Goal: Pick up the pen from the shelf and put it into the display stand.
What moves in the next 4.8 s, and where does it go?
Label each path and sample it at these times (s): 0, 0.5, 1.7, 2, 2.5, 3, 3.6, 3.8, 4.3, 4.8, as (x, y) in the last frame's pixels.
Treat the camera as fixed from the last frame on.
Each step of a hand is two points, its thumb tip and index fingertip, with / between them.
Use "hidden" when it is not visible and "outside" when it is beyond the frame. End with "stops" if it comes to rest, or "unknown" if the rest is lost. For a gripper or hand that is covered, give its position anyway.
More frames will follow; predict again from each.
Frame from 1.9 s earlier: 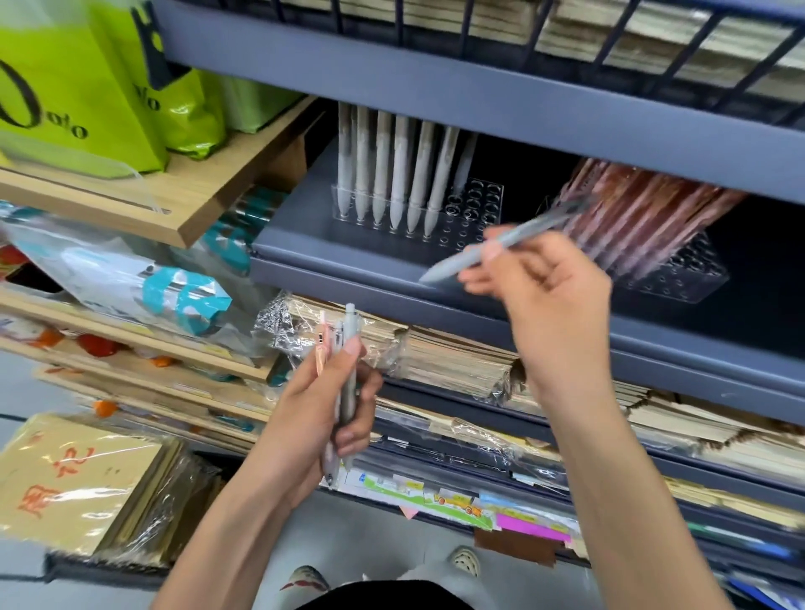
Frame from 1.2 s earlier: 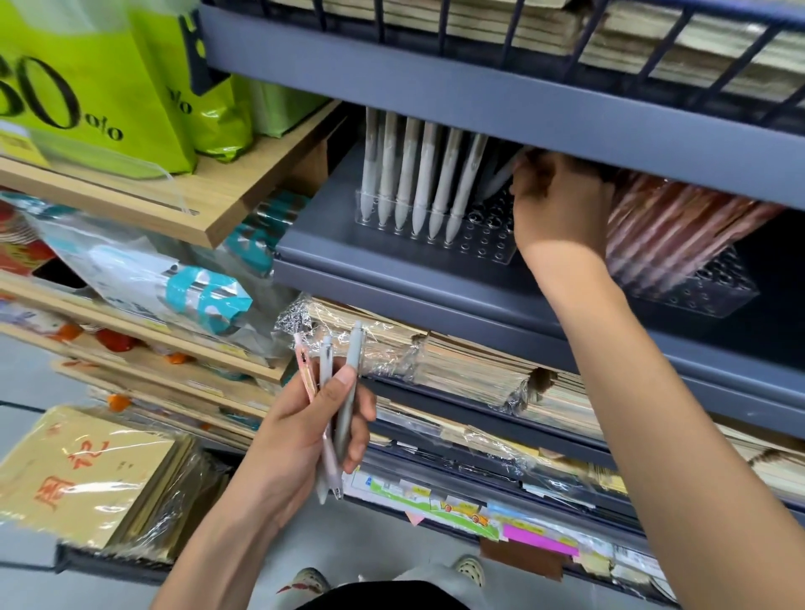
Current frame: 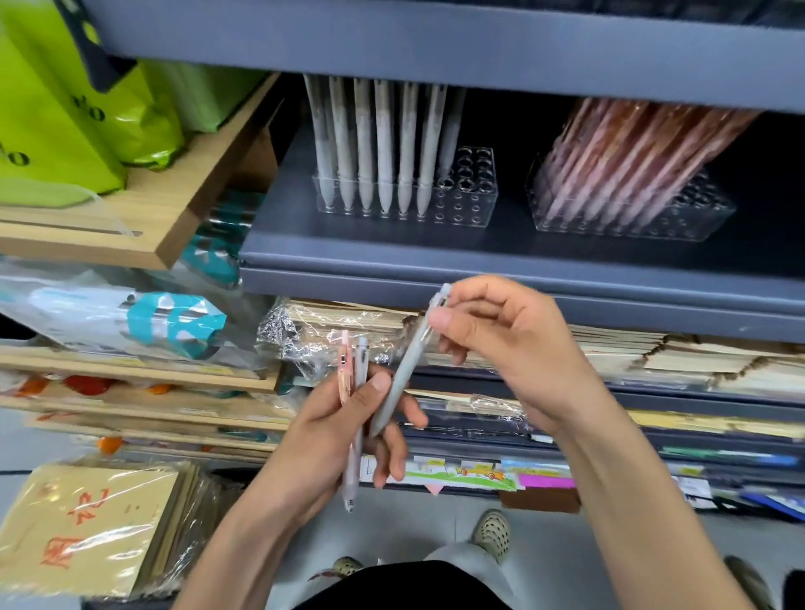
gray pen: (410, 360) (524, 188) (455, 144) (455, 144) (455, 144) (455, 144) hidden hidden hidden hidden
gray pen: (357, 421) (357, 397) (351, 408) (391, 407) (471, 323) (529, 140) (451, 153) (451, 154) (452, 151) (452, 157)
pink pen: (346, 390) (341, 361) (333, 385) (377, 376) (436, 338) (383, 358) (347, 366) (342, 366) (350, 369) (436, 355)
left hand: (386, 379)/(404, 399) (377, 340)/(378, 364) (345, 364)/(387, 366) (391, 372)/(400, 376) (446, 348)/(459, 366) (380, 338)/(409, 330) (342, 353)/(372, 346) (333, 355)/(365, 351) (347, 364)/(353, 372) (431, 381)/(423, 377)
right hand: (435, 326)/(438, 315) (513, 199)/(522, 184) (480, 177)/(464, 160) (409, 337)/(413, 335) (483, 293)/(480, 261) (558, 122)/(575, 119) (456, 90)/(475, 92) (455, 97)/(479, 95) (454, 122)/(467, 113) (468, 284)/(463, 278)

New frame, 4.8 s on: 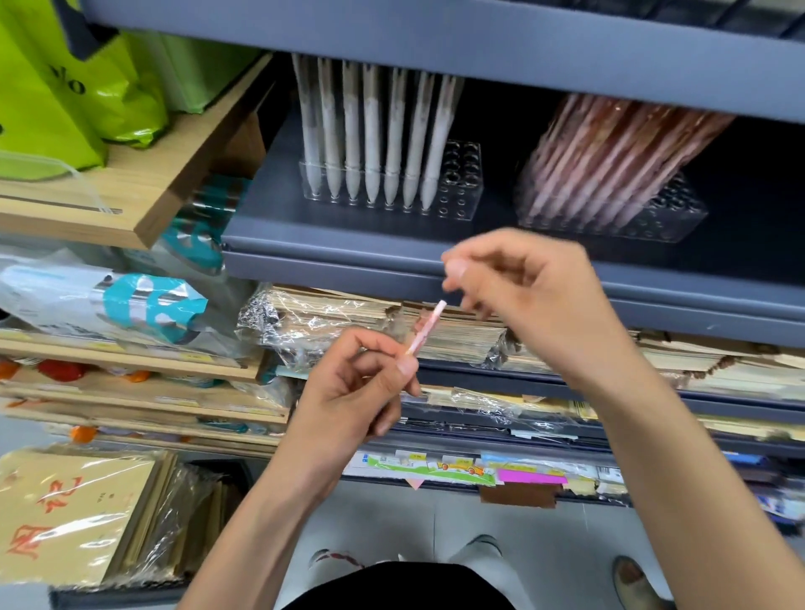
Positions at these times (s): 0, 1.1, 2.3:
pink pen: (416, 342) outside (703, 180)
left hand: (411, 367)/(403, 363) (620, 296)/(587, 261) (628, 295)/(615, 267)
right hand: (450, 273)/(446, 267) outside (754, 183)/(747, 159)

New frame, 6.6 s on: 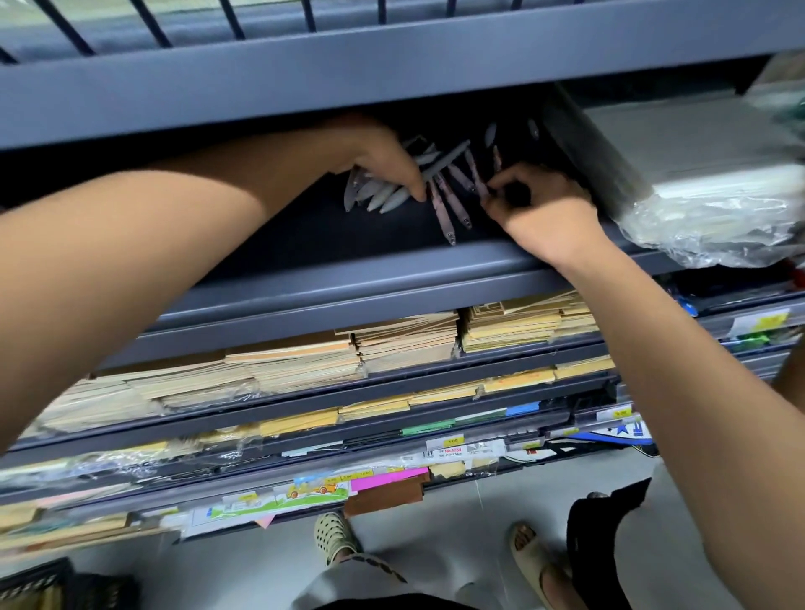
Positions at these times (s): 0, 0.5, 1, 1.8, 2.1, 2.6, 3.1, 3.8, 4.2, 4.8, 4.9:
bunch of gray and pink pens: (392, 180) (399, 185) (405, 189) (367, 180) (398, 165) (341, 211) (233, 470) outside outside outside outside
pink pen: (477, 176) (477, 176) (477, 176) (485, 176) (485, 169) (542, 129) (418, 373) outside outside outside outside
right hand: (482, 195)/(488, 184) (494, 179)/(499, 173) (456, 205)/(472, 192) (500, 184)/(507, 192) (514, 180)/(516, 192) (572, 155)/(555, 163) (467, 373)/(444, 380) outside outside (17, 187)/outside (9, 190)/outside

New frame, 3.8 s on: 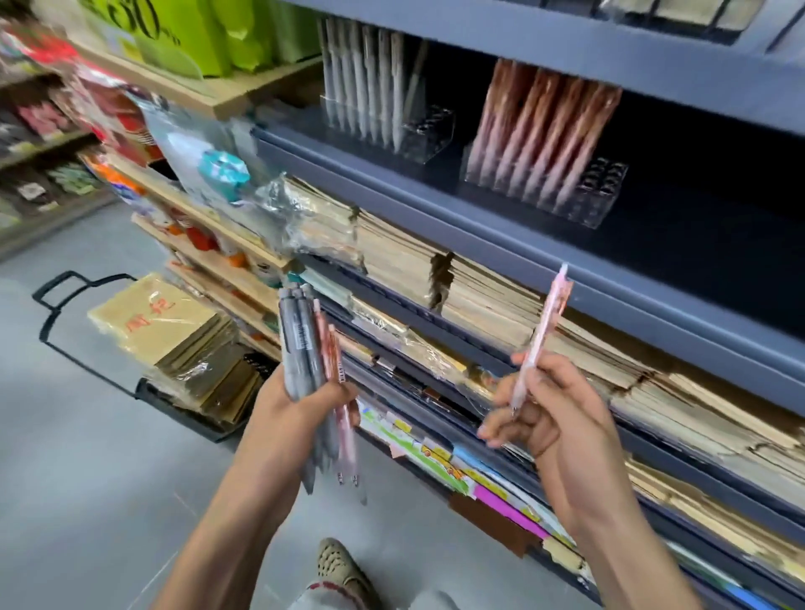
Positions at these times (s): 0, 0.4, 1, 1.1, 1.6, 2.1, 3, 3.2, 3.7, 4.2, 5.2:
bunch of gray and pink pens: (314, 377) (345, 283) (414, 240) (416, 240) (406, 253) (408, 271) (461, 292) (461, 294) (468, 268) (459, 266) (467, 267)
pink pen: (541, 337) (531, 234) (621, 120) (612, 121) hidden hidden hidden hidden hidden hidden hidden
pink pen: hidden hidden hidden hidden hidden (421, 295) (507, 301) (536, 280) (618, 217) (636, 144) hidden
pink pen: hidden hidden hidden hidden hidden hidden hidden (494, 272) (501, 241) (489, 243) (498, 243)
pink pen: hidden hidden hidden hidden hidden hidden hidden (488, 267) (494, 236) (483, 234) (492, 240)
left hand: (355, 393)/(345, 360) (373, 300)/(376, 281) (440, 259)/(442, 241) (441, 261)/(443, 242) (429, 274)/(427, 259) (433, 296)/(432, 280) (494, 312)/(494, 307) (489, 315)/(490, 302) (499, 287)/(495, 280) (489, 281)/(478, 273) (495, 286)/(485, 281)
right hand: (529, 376)/(506, 362) (528, 280)/(539, 271) (660, 158)/(656, 136) (646, 156)/(621, 150) (614, 140)/(650, 115) (578, 186)/(572, 183) (544, 260)/(556, 251) (576, 247)/(591, 234) (606, 222)/(613, 213) (666, 136)/(666, 133) (628, 139)/(628, 150)

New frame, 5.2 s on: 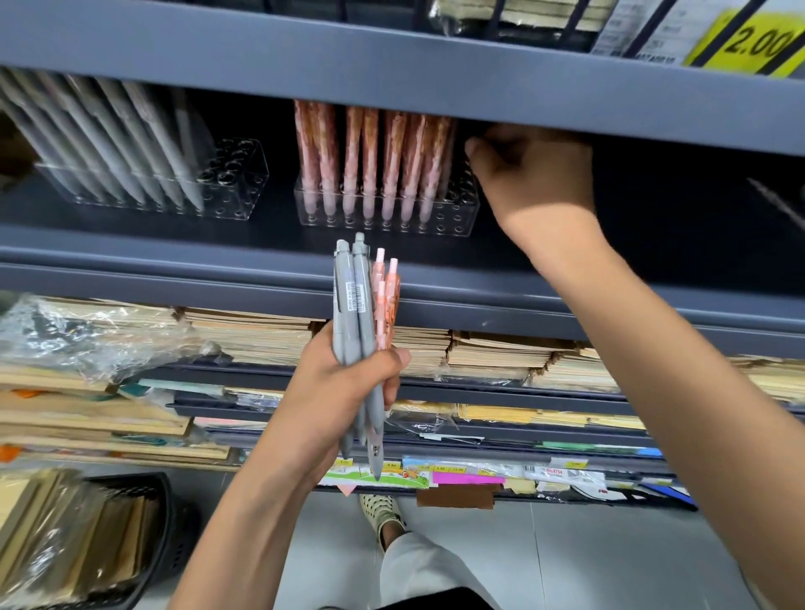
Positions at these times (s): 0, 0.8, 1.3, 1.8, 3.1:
bunch of gray and pink pens: (364, 346) (377, 344) (364, 352) (311, 361) (357, 363)
pink pen: (390, 308) (411, 302) (415, 291) (507, 153) (445, 164)
pink pen: (379, 302) (399, 298) (383, 309) (332, 313) (382, 321)
pink pen: hidden hidden (392, 327) (338, 335) (386, 341)
left hand: (406, 358)/(391, 352) (418, 358)/(409, 341) (399, 370)/(395, 355) (353, 377)/(353, 359) (388, 387)/(391, 366)
right hand: (472, 143)/(474, 152) (416, 279)/(417, 272) (427, 264)/(425, 248) (559, 146)/(563, 130) (402, 257)/(406, 264)

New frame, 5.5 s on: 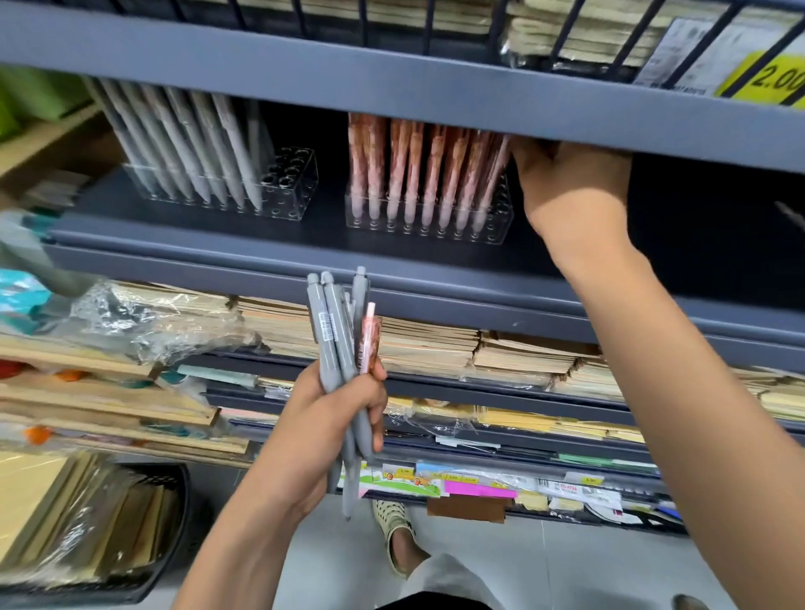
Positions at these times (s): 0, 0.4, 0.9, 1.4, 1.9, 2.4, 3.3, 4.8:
bunch of gray and pink pens: (345, 380) (292, 428) (214, 382) (187, 311) (276, 311) (344, 305) (338, 320) (159, 300)
pink pen: (369, 346) (317, 387) (252, 348) (245, 291) (344, 301) (609, 176) hidden hidden
gray pen: (358, 321) (307, 361) (236, 315) (202, 262) (301, 265) (359, 257) (351, 268) (278, 142)
left hand: (388, 406)/(389, 384) (334, 457)/(338, 433) (259, 402)/(259, 395) (229, 316)/(231, 305) (311, 325)/(318, 317) (381, 313)/(388, 304) (377, 325)/(385, 316) (191, 312)/(211, 294)
right hand: (523, 127)/(539, 114) (500, 153)/(487, 161) (246, 345)/(258, 332) (262, 271)/(255, 244) (329, 292)/(332, 287) (591, 192)/(619, 169) (522, 150)/(528, 136) (306, 136)/(313, 115)

